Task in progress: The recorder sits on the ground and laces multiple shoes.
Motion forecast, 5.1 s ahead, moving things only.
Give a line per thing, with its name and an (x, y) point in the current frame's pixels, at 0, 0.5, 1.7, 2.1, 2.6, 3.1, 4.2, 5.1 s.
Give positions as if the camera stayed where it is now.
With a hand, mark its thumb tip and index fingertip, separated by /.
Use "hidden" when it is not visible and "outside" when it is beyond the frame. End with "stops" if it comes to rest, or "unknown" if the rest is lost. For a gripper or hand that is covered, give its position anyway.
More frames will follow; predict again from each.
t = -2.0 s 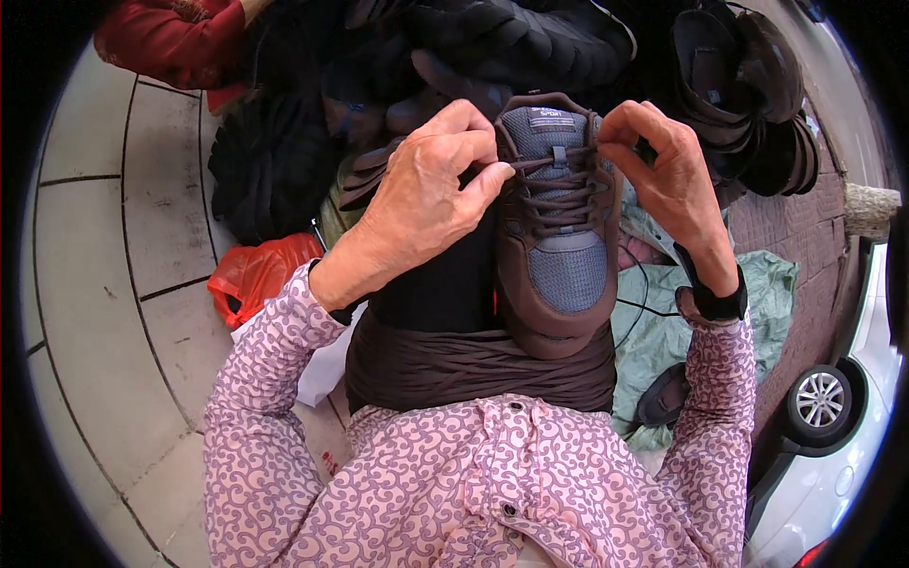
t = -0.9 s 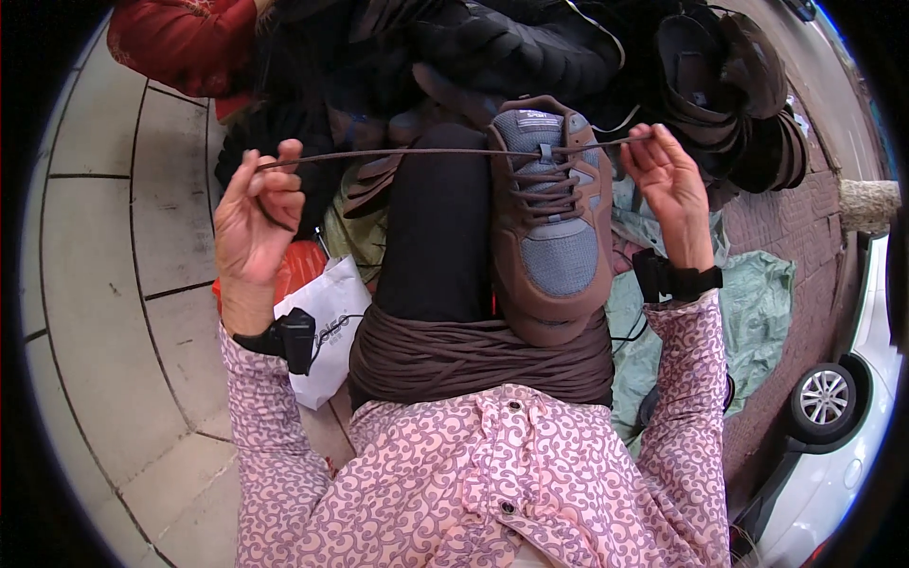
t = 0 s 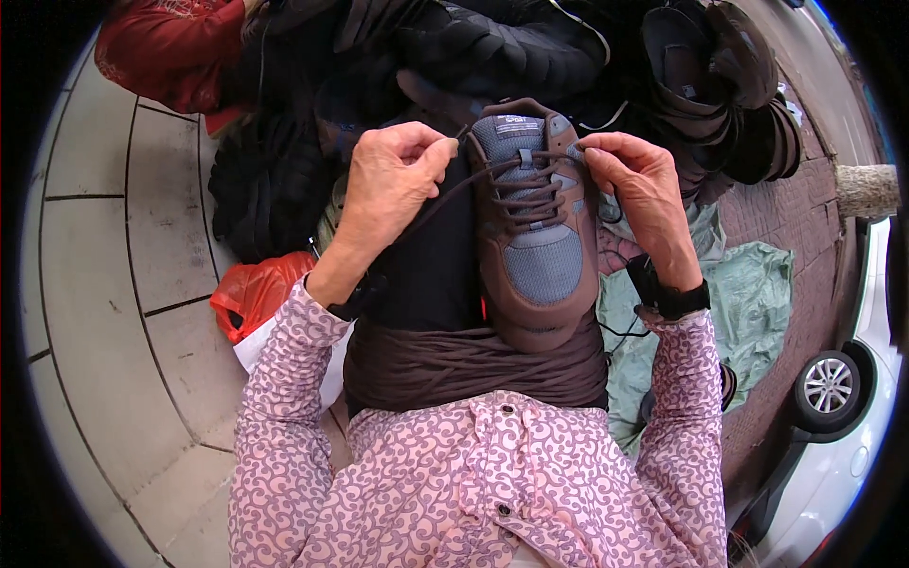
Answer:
brown and blue shoe upper: (535, 230) (535, 230) (557, 246) (556, 247) (560, 236) (556, 228) (551, 227) (550, 233)
brown shoelace: (528, 192) (529, 193) (543, 190) (547, 196) (561, 198) (554, 197) (549, 205) (539, 201)
left hand: (451, 142)/(453, 150) (458, 156)/(455, 159) (493, 158)/(485, 159) (491, 158)/(485, 156) (510, 184)/(505, 172) (502, 169)/(497, 167) (520, 156)/(531, 147) (548, 138)/(538, 139)
right hand: (595, 150)/(585, 143) (577, 144)/(569, 136) (522, 161)/(511, 142) (521, 162)/(515, 147) (568, 113)/(576, 115) (591, 84)/(588, 86) (651, 95)/(646, 89) (583, 166)/(596, 164)

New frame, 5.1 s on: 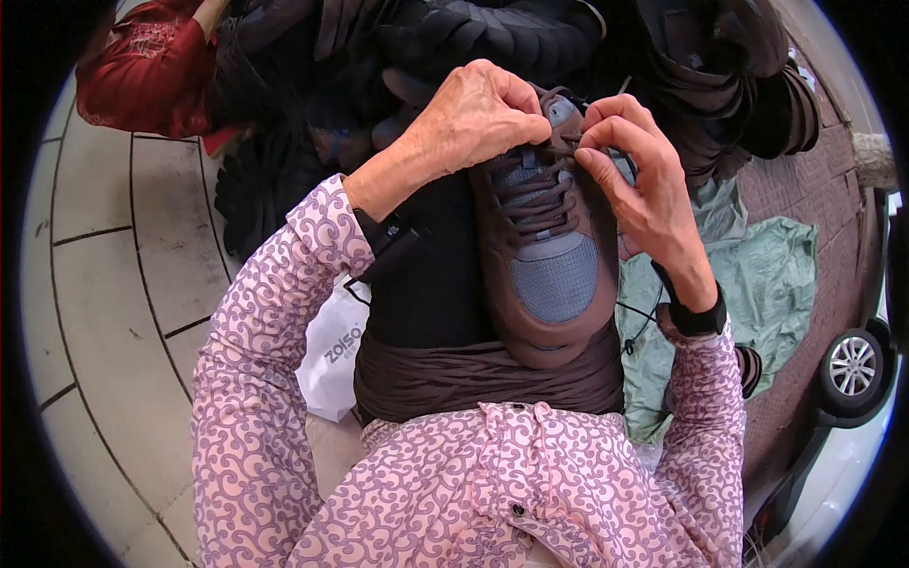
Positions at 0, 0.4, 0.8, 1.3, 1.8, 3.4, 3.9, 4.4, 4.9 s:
brown and blue shoe upper: (547, 234) (547, 223) (545, 219) (546, 224) (543, 237) (546, 286) stops
brown shoelace: (534, 199) (533, 194) (537, 191) (540, 192) (500, 120) (520, 179) (477, 146) (468, 134) (446, 156)
left hand: (539, 129)/(529, 129) (411, 96)/(402, 101) (320, 154)/(316, 157) (273, 140)/(280, 139) (285, 35)/(295, 22) (428, 108)/(449, 134) (418, 126)/(461, 119) (402, 134)/(470, 120) (429, 182)/(444, 161)
right hand: (579, 157)/(594, 154) (585, 127)/(593, 147) (586, 124)/(578, 131) (578, 115)/(568, 113) (470, 121)/(482, 106) (490, 85)/(495, 96) (476, 139)/(483, 135) (474, 143)/(483, 128) (454, 175)/(470, 164)

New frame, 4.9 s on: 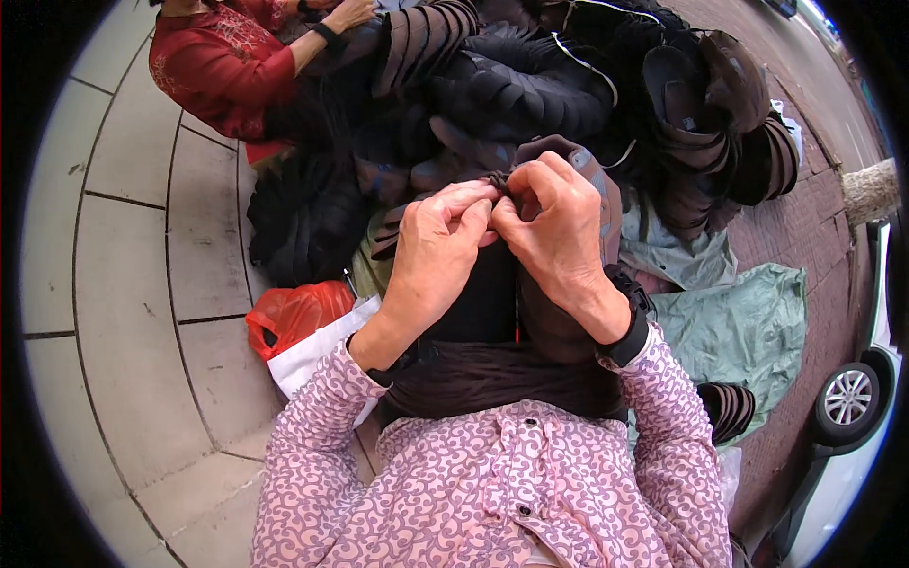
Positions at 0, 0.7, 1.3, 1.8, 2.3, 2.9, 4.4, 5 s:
brown and blue shoe upper: (557, 291) (557, 291) (557, 291) (557, 291) (557, 291) (557, 291) (558, 252) (648, 237)
brown shoelace: (500, 185) (489, 196) (486, 191) (487, 212) (495, 200) (492, 191) (533, 209) hidden
left hand: (486, 201)/(496, 190) (482, 200)/(468, 189) (475, 186)/(457, 185) (480, 217)/(457, 218) (484, 207)/(467, 205) (480, 192)/(460, 188) (528, 142)/(531, 134) (548, 91)/(560, 74)
right hand: (504, 199)/(518, 192) (494, 213)/(511, 206) (501, 198)/(508, 188) (503, 226)/(514, 220) (509, 211)/(518, 207) (493, 211)/(498, 213) (603, 292)/(611, 282) (676, 259)/(665, 230)

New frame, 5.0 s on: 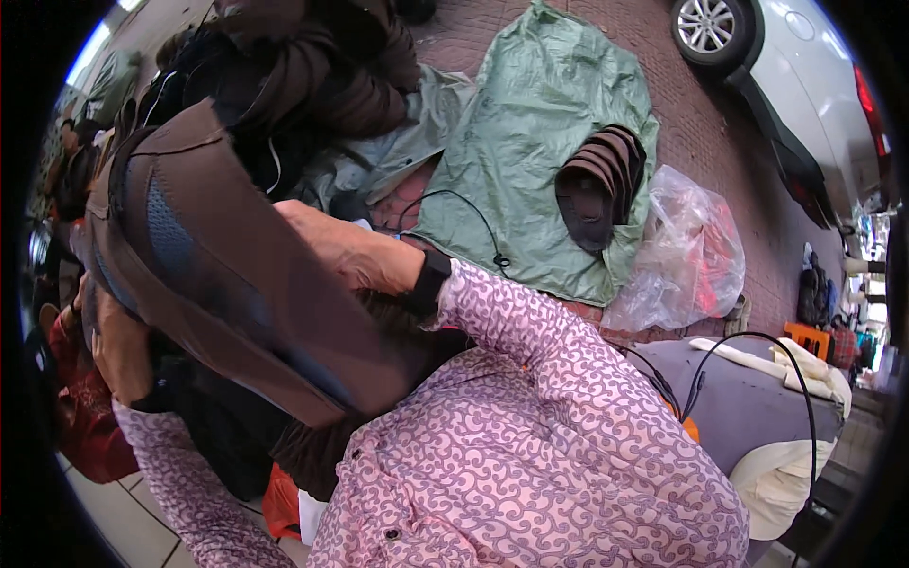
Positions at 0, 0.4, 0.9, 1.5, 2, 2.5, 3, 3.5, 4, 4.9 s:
brown and blue shoe upper: (234, 270) (506, 235) (573, 220) (553, 243) stops
brown and blue shoe upper: hidden hidden hidden hidden (248, 364) (261, 361) (165, 432) (280, 261) (276, 310) (228, 359)
left hand: (151, 258)/(148, 233) (213, 262)/(216, 232) (155, 381)/(156, 370) (205, 423)/(212, 409) (260, 396)/(268, 392) (268, 383)/(273, 376) (192, 444)/(188, 413) (324, 477)/(349, 453) (218, 329)/(197, 303) (297, 419)/(296, 402)
right hand: (260, 249)/(246, 236) (520, 202)/(519, 202) (598, 205)/(601, 200) (591, 208)/(610, 191) (530, 156)/(532, 143) (331, 216)/(322, 214) (196, 277)/(196, 275) (220, 180)/(223, 192) (209, 249)/(207, 252) (316, 404)/(302, 405)

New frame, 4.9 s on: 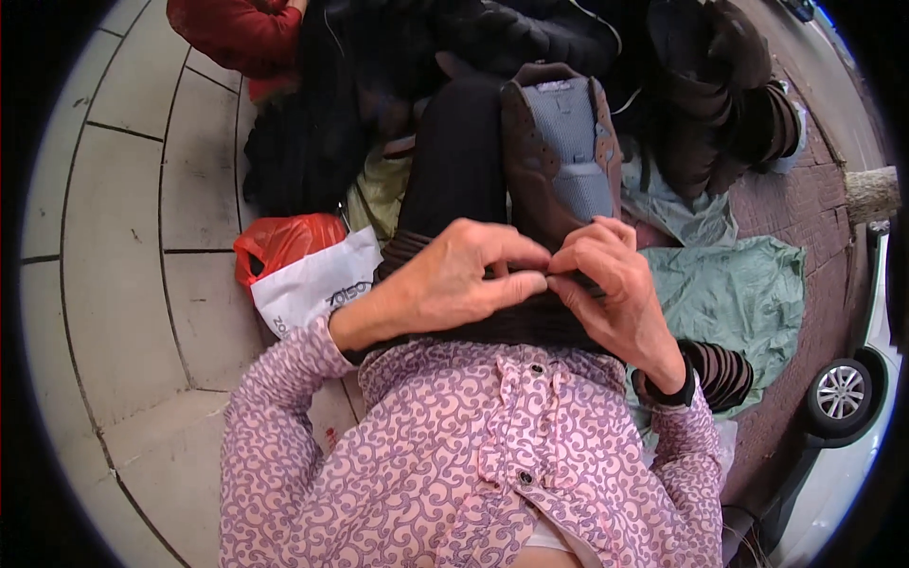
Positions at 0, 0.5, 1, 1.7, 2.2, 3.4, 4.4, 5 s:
brown shoelace: (548, 273) (604, 186) (602, 191) (579, 184) (582, 183) (566, 185) (541, 179) (542, 198)
left hand: (532, 270)/(542, 259) (400, 179)/(394, 186) (501, 190)/(506, 177) (565, 203)/(563, 168) (568, 201)/(568, 167) (553, 191)/(558, 149) (522, 178)/(532, 161) (562, 194)/(566, 184)
right hand: (558, 284)/(558, 272) (818, 263)/(819, 226) (699, 205)/(689, 194) (601, 191)/(605, 183) (604, 185)/(608, 183) (587, 184)/(582, 172) (583, 197)/(574, 185) (542, 172)/(540, 159)

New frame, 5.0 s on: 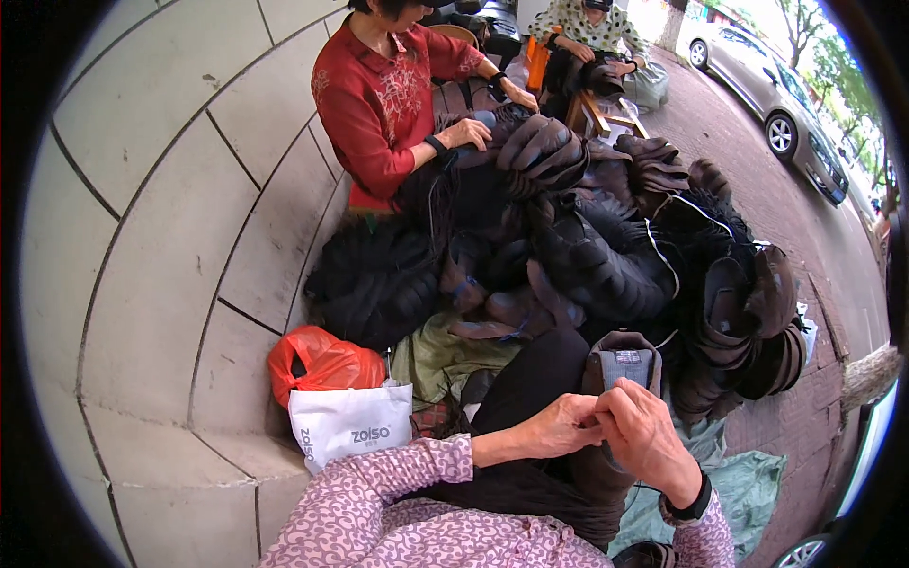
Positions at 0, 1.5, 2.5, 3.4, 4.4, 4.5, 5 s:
brown shoelace: (596, 433) (588, 404) (585, 405) (579, 408) (583, 403) (584, 403) (601, 410)
left hand: (609, 431)/(613, 424) (570, 382)/(576, 376) (543, 374)/(536, 389) (520, 380)/(515, 393) (514, 344)/(518, 334) (515, 345)/(520, 334) (570, 422)/(570, 421)
right hand: (605, 418)/(609, 411) (645, 398)/(645, 398) (646, 401)/(646, 399) (648, 399)/(650, 396) (648, 401)/(648, 396) (647, 401)/(648, 396) (659, 409)/(657, 404)

